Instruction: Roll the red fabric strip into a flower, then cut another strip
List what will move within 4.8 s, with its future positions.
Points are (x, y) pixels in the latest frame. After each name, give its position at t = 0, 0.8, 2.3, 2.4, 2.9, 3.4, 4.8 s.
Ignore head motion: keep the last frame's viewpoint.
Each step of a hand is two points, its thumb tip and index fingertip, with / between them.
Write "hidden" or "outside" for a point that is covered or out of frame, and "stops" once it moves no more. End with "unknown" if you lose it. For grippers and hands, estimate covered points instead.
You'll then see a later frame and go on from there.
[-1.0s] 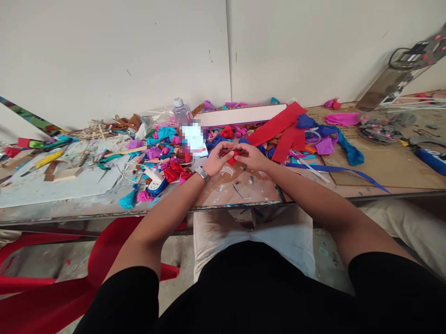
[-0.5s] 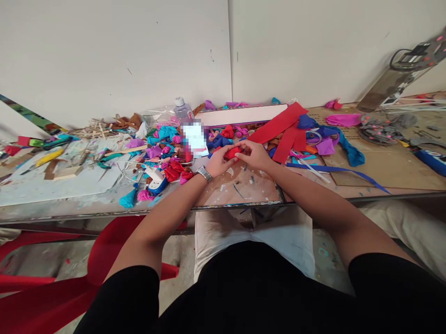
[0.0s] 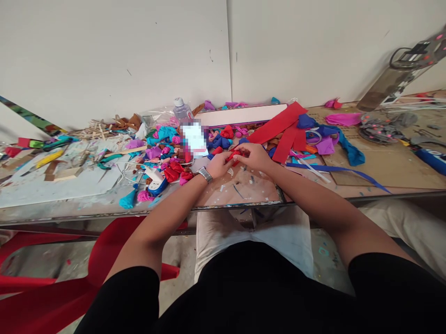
left hand: (238, 159)/(235, 162) (240, 158)/(236, 163) (236, 153)/(231, 153) (236, 154)/(231, 154) (237, 156)/(231, 155) (236, 159)/(230, 156) (237, 160)/(236, 149)
right hand: (235, 157)/(234, 152) (233, 156)/(237, 157) (237, 154)/(237, 143) (237, 154)/(238, 141) (236, 151)/(239, 148) (235, 157)/(236, 149) (236, 153)/(237, 151)

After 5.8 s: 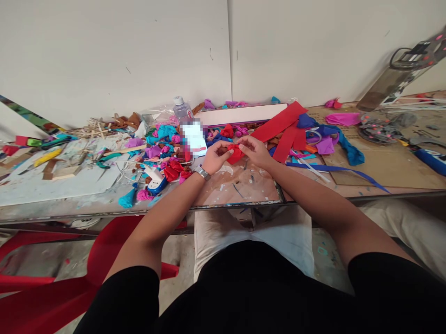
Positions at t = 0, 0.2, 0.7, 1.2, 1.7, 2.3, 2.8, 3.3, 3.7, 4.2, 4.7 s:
right hand: (238, 146)/(237, 143) (234, 156)/(235, 142) (233, 153)/(237, 150) (234, 151)/(238, 150) (235, 150)/(237, 147) (236, 150)/(236, 147) (238, 148)/(235, 148) (236, 149)/(233, 148) (236, 150)/(233, 147) (238, 150)/(233, 149) (237, 156)/(231, 148)

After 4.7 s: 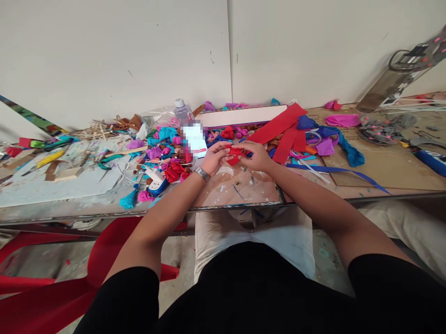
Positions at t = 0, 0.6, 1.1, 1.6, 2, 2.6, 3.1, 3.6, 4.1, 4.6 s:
left hand: (230, 151)/(230, 144) (231, 152)/(231, 146) (235, 156)/(235, 149) (235, 158)/(236, 148) (236, 158)/(236, 148) (234, 152)/(234, 152) stops
right hand: (237, 158)/(231, 149) (236, 154)/(233, 153) (235, 156)/(239, 154) (234, 158)/(237, 151) (234, 158)/(240, 158) (234, 154)/(238, 156) (233, 155)/(237, 158) (235, 153)/(240, 156) (235, 154)/(238, 155) (235, 154)/(238, 153)

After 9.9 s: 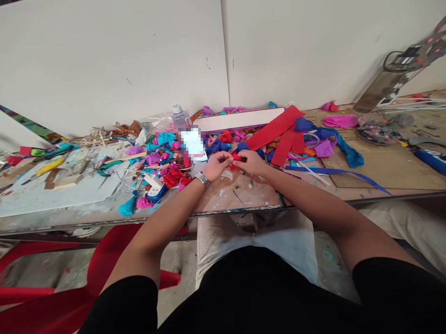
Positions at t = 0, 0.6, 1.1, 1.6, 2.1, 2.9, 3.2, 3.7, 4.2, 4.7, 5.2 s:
right hand: (234, 162)/(241, 164) (233, 160)/(238, 164) (236, 158)/(236, 157) (235, 155)/(235, 153) (235, 156)/(231, 156) (233, 157)/(232, 157) (234, 158)/(231, 157) (235, 156)/(234, 157) (235, 159)/(238, 160) (233, 157)/(233, 151) (232, 157)/(233, 152)

